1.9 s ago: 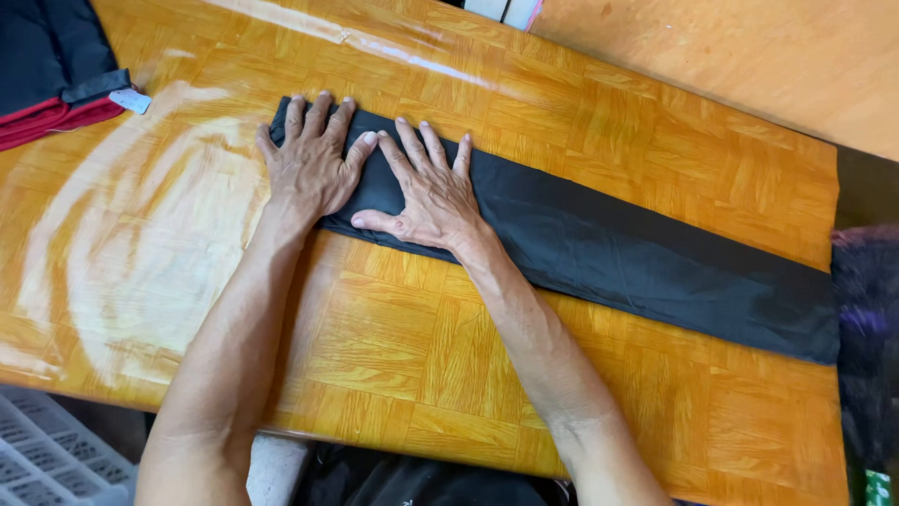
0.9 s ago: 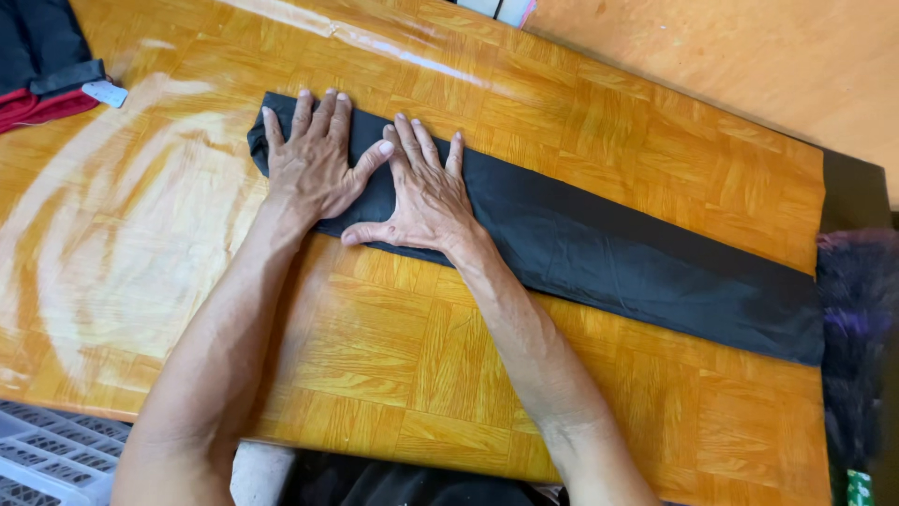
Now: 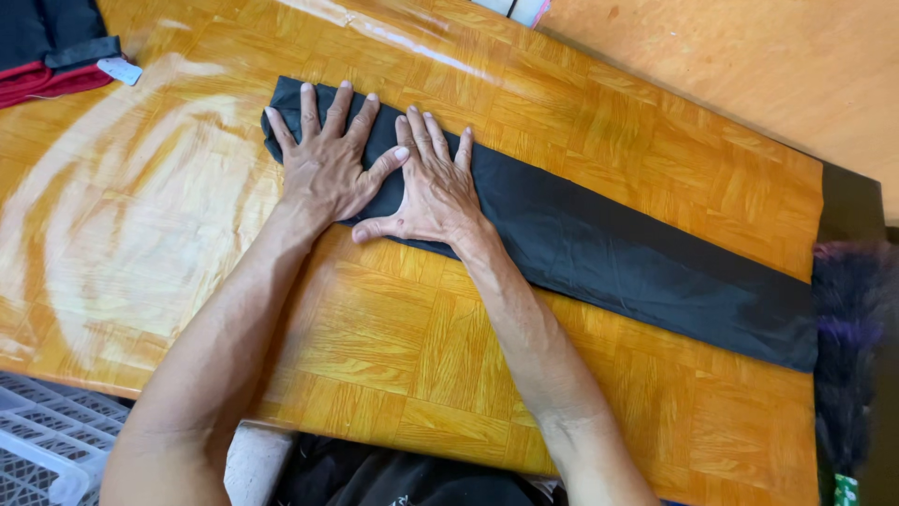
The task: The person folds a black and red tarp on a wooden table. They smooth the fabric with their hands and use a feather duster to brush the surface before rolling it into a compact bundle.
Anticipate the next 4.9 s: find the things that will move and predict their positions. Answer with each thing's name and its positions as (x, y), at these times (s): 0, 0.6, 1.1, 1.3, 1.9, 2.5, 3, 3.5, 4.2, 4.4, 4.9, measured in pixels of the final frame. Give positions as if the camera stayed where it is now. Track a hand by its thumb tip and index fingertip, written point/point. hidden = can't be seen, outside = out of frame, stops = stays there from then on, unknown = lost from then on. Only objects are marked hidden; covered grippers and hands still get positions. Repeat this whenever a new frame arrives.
black folded tarp: (538, 228) (538, 228) (538, 228) (538, 228) (517, 220) (520, 218) (474, 209) stops
left hand: (404, 152)/(376, 96) (408, 153)/(374, 94) (412, 141)/(363, 58) (479, 221)/(473, 154) (467, 215)/(452, 152) (529, 239)/(519, 179) (572, 254)/(576, 205) (585, 263)/(586, 208) (622, 281)/(625, 228) (621, 282)/(624, 229) (612, 273)/(618, 230)
right hand: (354, 240)/(403, 119) (425, 253)/(467, 151) (423, 254)/(470, 151) (428, 250)/(470, 154) (494, 272)/(539, 181) (499, 270)/(545, 184) (539, 276)/(586, 198) (585, 274)/(646, 215) (729, 271)/(758, 254) (748, 276)/(779, 261) (587, 308)/(604, 253)

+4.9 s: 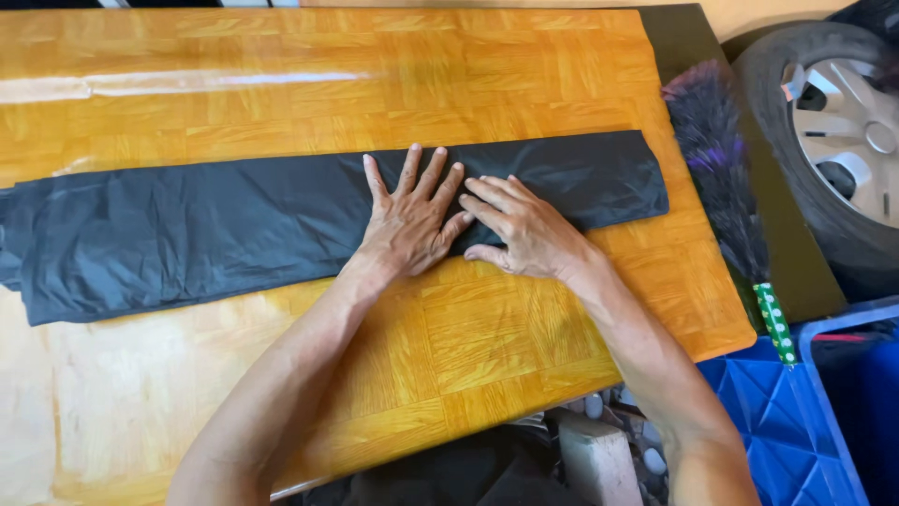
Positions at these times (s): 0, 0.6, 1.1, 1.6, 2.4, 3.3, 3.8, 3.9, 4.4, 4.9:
black folded tarp: (323, 218) (322, 216) (309, 214) (310, 192) (321, 217) (306, 196) (311, 199) (312, 196) (297, 199) (297, 199)
left hand: (470, 215)/(461, 170) (448, 200)/(457, 168) (449, 179)/(454, 165) (378, 261)/(387, 208) (149, 214)/(184, 190) (208, 146)/(210, 146) (205, 150)/(207, 148) (206, 152)/(205, 146) (430, 200)/(416, 144) (427, 203)/(412, 144)
right hand: (468, 257)/(456, 199) (467, 245)/(450, 202) (471, 212)/(452, 201) (475, 217)/(456, 208) (585, 154)/(569, 147) (348, 197)/(347, 140) (438, 177)/(452, 127) (454, 169)/(468, 123) (469, 161)/(479, 124) (563, 144)/(589, 113)

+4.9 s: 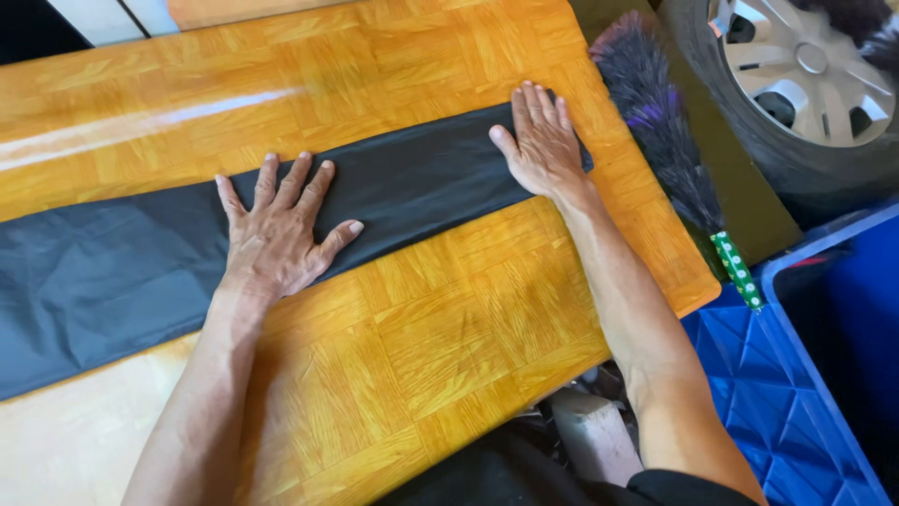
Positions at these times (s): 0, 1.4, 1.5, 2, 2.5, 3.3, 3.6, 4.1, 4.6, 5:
left hand: (357, 223)/(329, 162) (290, 214)/(245, 170) (257, 228)/(204, 181) (218, 241)/(175, 193) (158, 243)/(110, 203) (117, 260)/(53, 215) (100, 257)/(53, 215) (64, 270)/(5, 227) (16, 270)/outside (12, 276)/outside
right hand: (493, 128)/(516, 88) (301, 209)/(300, 164) (297, 211)/(298, 165) (193, 273)/(202, 198) (184, 255)/(182, 194) (143, 269)/(133, 212) (124, 271)/(100, 221) (73, 304)/(65, 231) (48, 323)/(10, 255) (54, 319)/outside

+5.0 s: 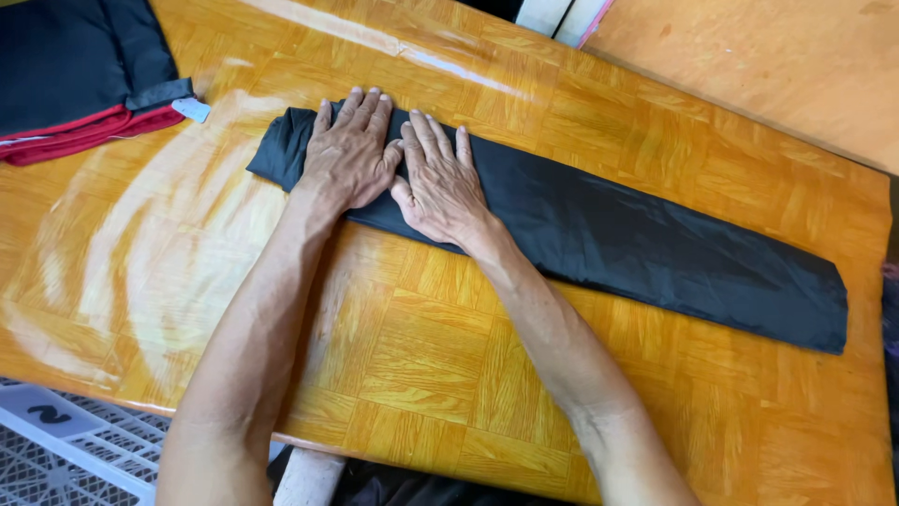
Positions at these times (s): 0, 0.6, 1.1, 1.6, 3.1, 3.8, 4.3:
left hand: (402, 143)/(389, 98) (335, 99)/(310, 76) (298, 94)/(297, 97) (290, 90)/(287, 89) (392, 123)/(362, 84) (386, 140)/(381, 101) (407, 148)/(408, 97)
right hand: (397, 185)/(405, 127) (357, 209)/(391, 119) (357, 208)/(384, 120) (356, 205)/(386, 119) (354, 215)/(392, 120) (386, 227)/(418, 131) (532, 245)/(574, 180)

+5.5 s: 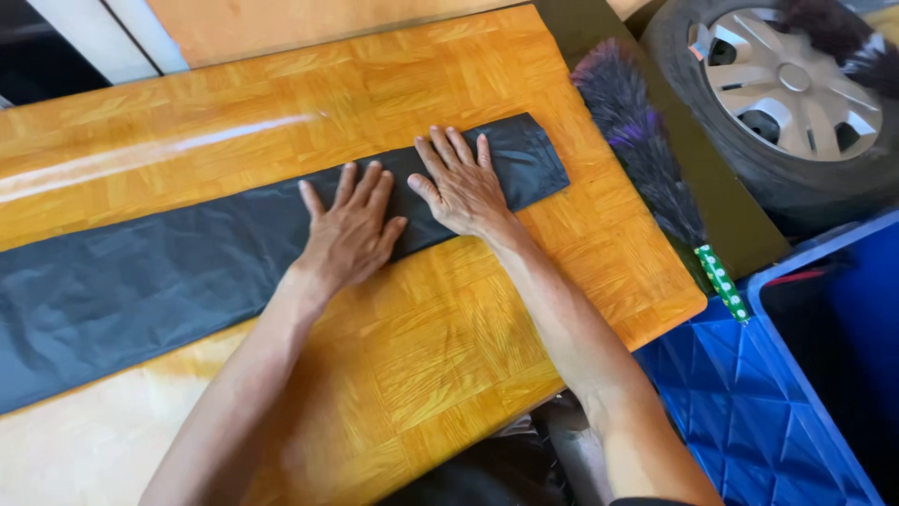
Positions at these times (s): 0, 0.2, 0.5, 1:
black folded tarp: (239, 257) (239, 257) (239, 257) (262, 250)
left hand: (402, 223)/(382, 176) (437, 208)/(424, 161) (445, 205)/(437, 161) (442, 203)/(436, 162)
right hand: (411, 179)/(418, 139) (427, 171)/(426, 137) (518, 123)/(564, 100) (485, 179)/(492, 171)

